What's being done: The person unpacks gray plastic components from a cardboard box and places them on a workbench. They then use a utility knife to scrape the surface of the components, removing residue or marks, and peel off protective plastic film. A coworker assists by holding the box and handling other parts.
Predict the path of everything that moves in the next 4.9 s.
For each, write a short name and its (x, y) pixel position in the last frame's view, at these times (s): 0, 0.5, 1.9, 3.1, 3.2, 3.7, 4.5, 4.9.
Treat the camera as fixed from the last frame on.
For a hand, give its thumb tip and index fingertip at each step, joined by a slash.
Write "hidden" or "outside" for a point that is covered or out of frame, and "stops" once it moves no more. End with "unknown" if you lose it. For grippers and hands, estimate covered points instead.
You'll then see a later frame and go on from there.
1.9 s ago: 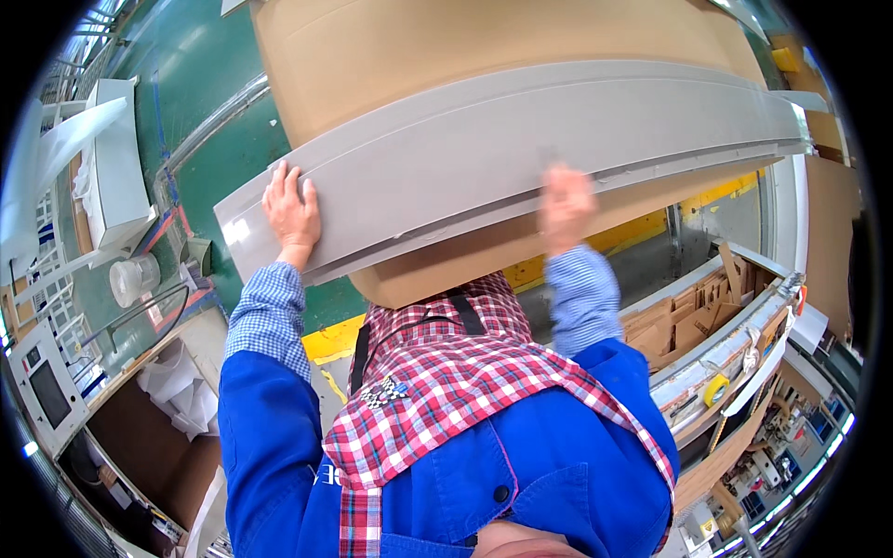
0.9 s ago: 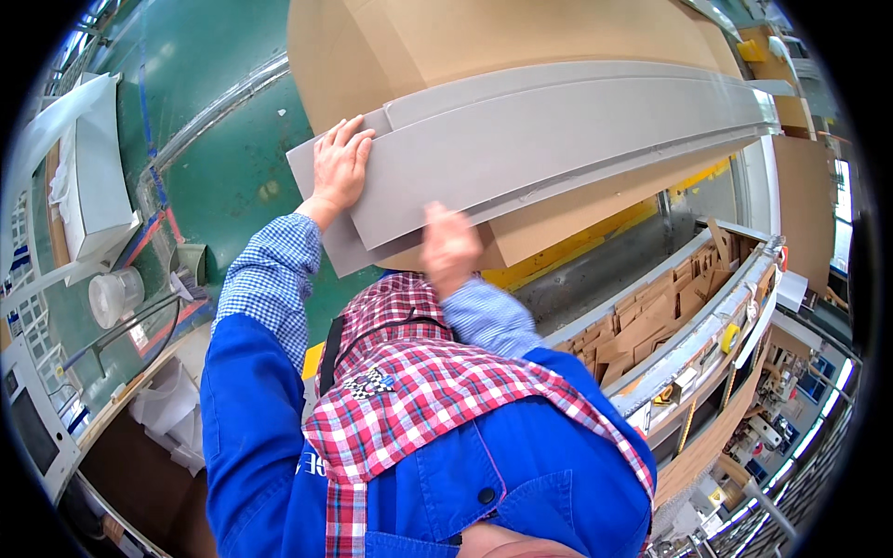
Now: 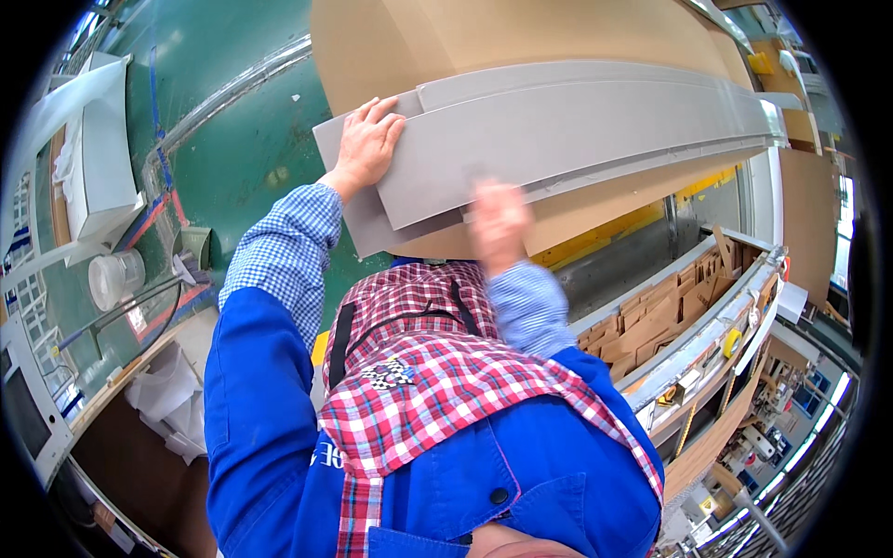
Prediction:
small metal scraper blade: (476, 176) (377, 224) (334, 271) (411, 204) (354, 249) (395, 218) (458, 174) (559, 75)
left hand: (400, 125)/(400, 120) (401, 125)/(400, 120) (402, 124)/(400, 120) (402, 124)/(400, 121) (404, 127)/(402, 123) (402, 125)/(399, 123) (359, 146)/(345, 138) (409, 205)/(396, 211)
right hand: (479, 196)/(478, 196) (394, 243)/(385, 232) (345, 283)/(335, 274) (417, 225)/(414, 209) (367, 265)/(358, 256) (404, 236)/(397, 220) (462, 191)/(465, 180) (561, 83)/(563, 80)

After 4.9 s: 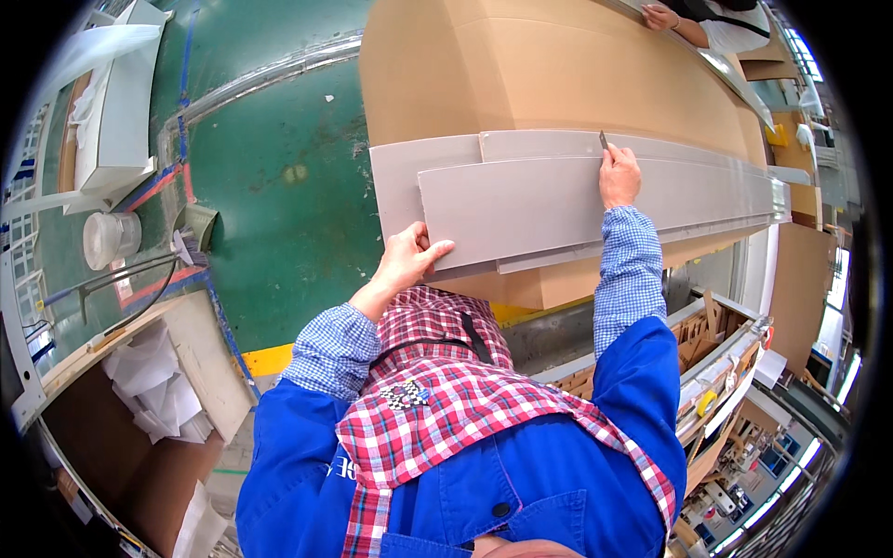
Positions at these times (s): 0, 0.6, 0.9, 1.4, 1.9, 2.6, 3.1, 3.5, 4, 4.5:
small metal scraper blade: (604, 142) (576, 138) (476, 162) (572, 159) (571, 159) (397, 194) (373, 196) (592, 151) (617, 148) (563, 146)
long gray plastic panel: (589, 201) (613, 208) (608, 212) (614, 208) (610, 206) (609, 209) (606, 205) (620, 204) (603, 204) (625, 199)
left hand: (450, 243)/(433, 245) (473, 251)/(457, 253) (473, 256)/(458, 256) (470, 274)/(460, 245) (465, 271)/(458, 242) (459, 267)/(455, 245) (449, 264)/(446, 237) (453, 272)/(445, 243) (448, 268)/(440, 238) (443, 171)/(412, 153)
right hand: (605, 150)/(606, 147) (576, 149)/(574, 146) (480, 173)/(479, 175) (570, 170)/(568, 172) (560, 172)/(557, 168) (415, 202)/(409, 194) (390, 210)/(382, 202) (596, 161)/(594, 161) (621, 152)/(618, 159) (568, 156)/(566, 161)

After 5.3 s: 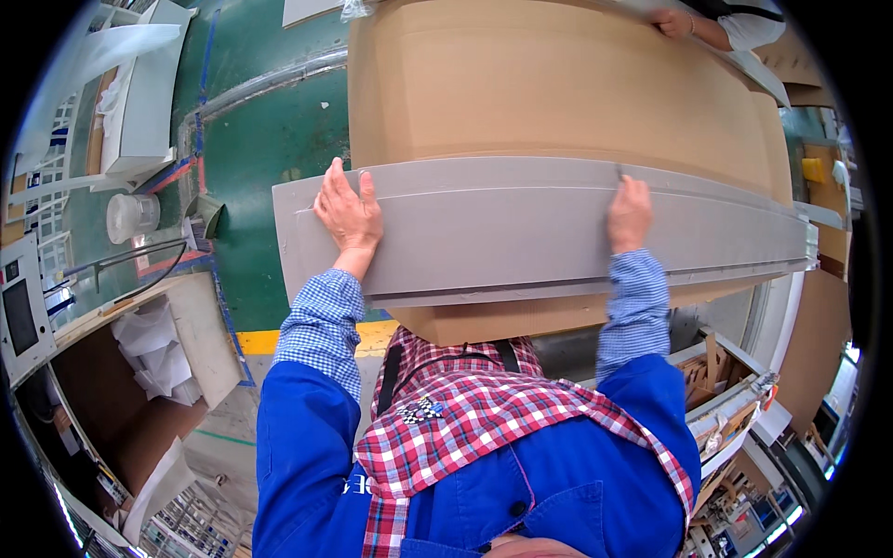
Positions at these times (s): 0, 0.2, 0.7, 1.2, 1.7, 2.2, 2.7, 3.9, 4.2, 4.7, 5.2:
small metal scraper blade: (619, 174) (474, 170) (574, 173) (519, 167) (725, 186) (625, 172) (642, 180) (735, 190) (767, 204) (670, 182) (766, 207)
left hand: (367, 176)/(336, 160) (366, 177)/(335, 160) (354, 180)/(334, 163) (349, 173)/(331, 160) (406, 171)/(373, 153) unknown
right hand: (624, 185)/(624, 179) (481, 185)/(479, 179) (577, 187)/(577, 182) (519, 181)/(518, 177) (725, 194)/(725, 190) (630, 185)/(626, 183) (642, 196)/(643, 188) (736, 198)/(735, 194) (768, 210)/(767, 207) (673, 196)/(671, 190) (765, 210)/(764, 208)

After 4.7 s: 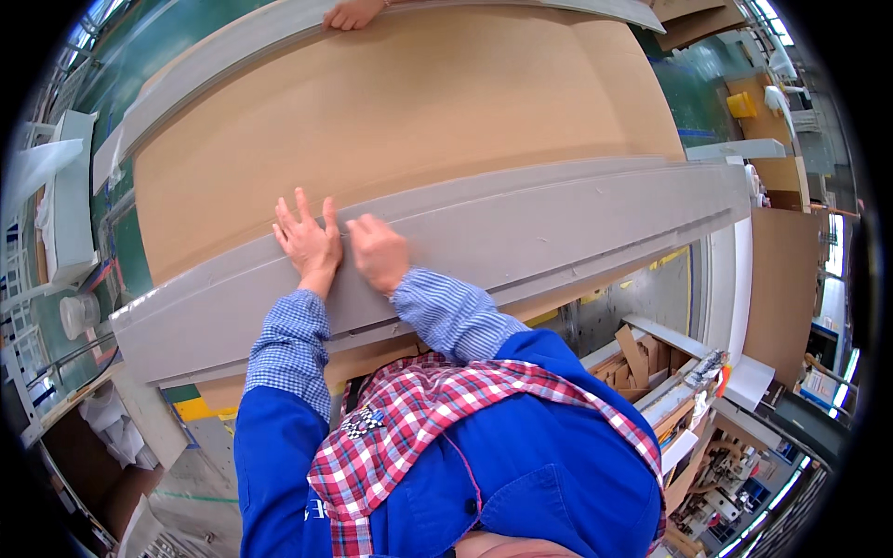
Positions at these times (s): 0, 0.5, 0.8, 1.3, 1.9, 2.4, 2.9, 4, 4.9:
small metal scraper blade: (347, 222) (612, 167) (486, 182) (577, 155) (651, 152) (529, 172) (584, 167) (553, 168) (699, 148)
right hand: (357, 236)/(354, 230) (609, 173)/(610, 169) (488, 195)/(487, 193) (582, 166)/(583, 169) (657, 158)/(655, 157) (538, 181)/(534, 178) (588, 176)/(587, 177) (561, 176)/(558, 176) (702, 155)/(701, 154)

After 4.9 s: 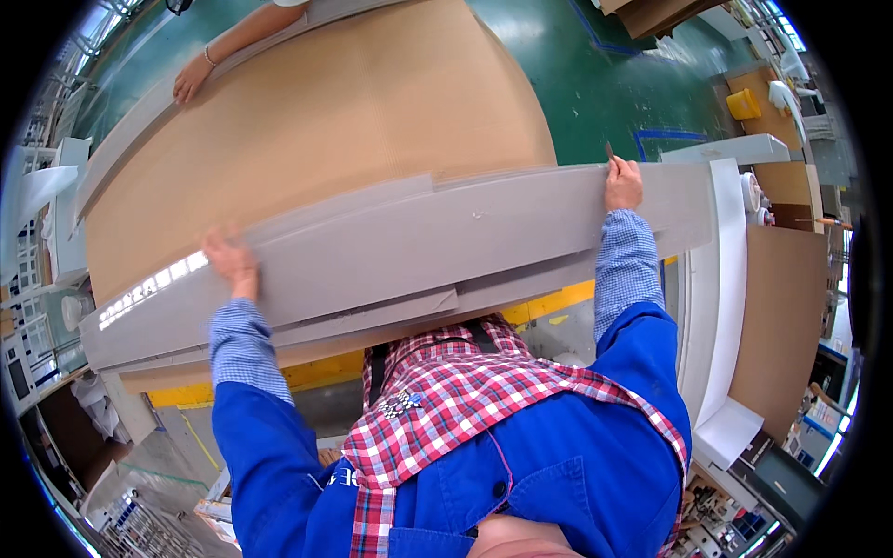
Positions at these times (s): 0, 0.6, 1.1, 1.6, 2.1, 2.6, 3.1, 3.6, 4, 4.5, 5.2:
small metal scraper blade: (610, 152) (444, 179) (602, 157) (333, 214) (593, 162) (394, 186) (629, 143) (677, 171) (606, 154) (530, 170) (470, 190)
left hand: (234, 224)/(214, 224) (342, 176)/(308, 170) (337, 175)/(307, 169) (319, 180)/(292, 173) (319, 179)/(292, 174) (313, 189)/(289, 177) (297, 190)/(272, 184) (267, 204)/(248, 200) stops
right hand: (613, 161)/(614, 160) (447, 193)/(448, 195) (602, 169)/(601, 168) (353, 221)/(354, 220) (591, 172)/(590, 172) (404, 203)/(403, 202) (621, 156)/(619, 159) (654, 166)/(654, 168) (601, 171)/(598, 173) (510, 194)/(510, 191) (458, 222)/(456, 207)

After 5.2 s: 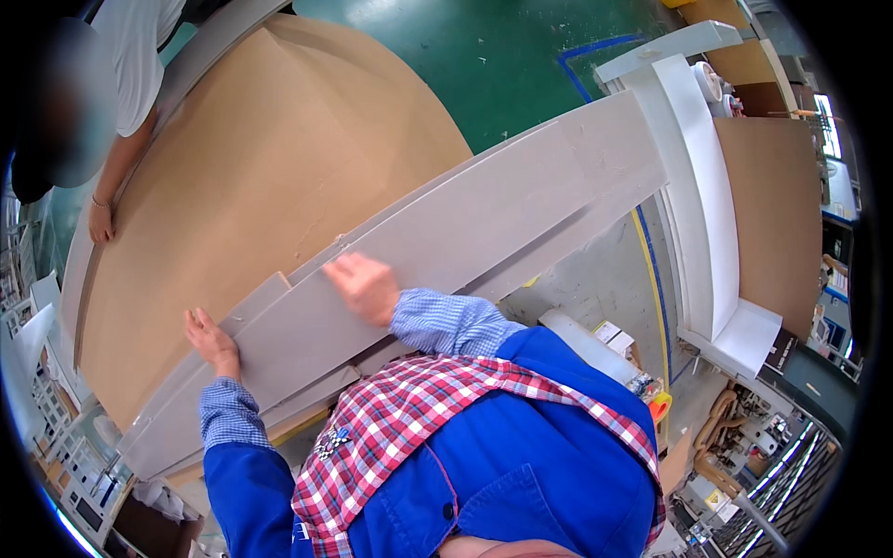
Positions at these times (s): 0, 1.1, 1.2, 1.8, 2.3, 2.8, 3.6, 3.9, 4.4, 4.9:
small metal scraper blade: (324, 268) (365, 225) (462, 159) (524, 124) (610, 170) (617, 180) stops
left hand: (199, 311)/(186, 311) (201, 315)/(189, 314) (200, 317)/(189, 316) (208, 321)/(195, 314) (256, 279)/(236, 275) (405, 308)/(406, 270) (305, 269)/(285, 251) (325, 252)/(301, 234) (325, 245)/(305, 232) (320, 245)/(301, 231)
right hand: (352, 272)/(343, 260) (383, 241)/(374, 230) (461, 178)/(457, 171) (538, 134)/(538, 131) (604, 168)/(612, 163) (553, 183)/(571, 177) (555, 170)/(570, 162) (570, 170)/(580, 167) (582, 150)/(584, 154) (577, 153)/(585, 157)

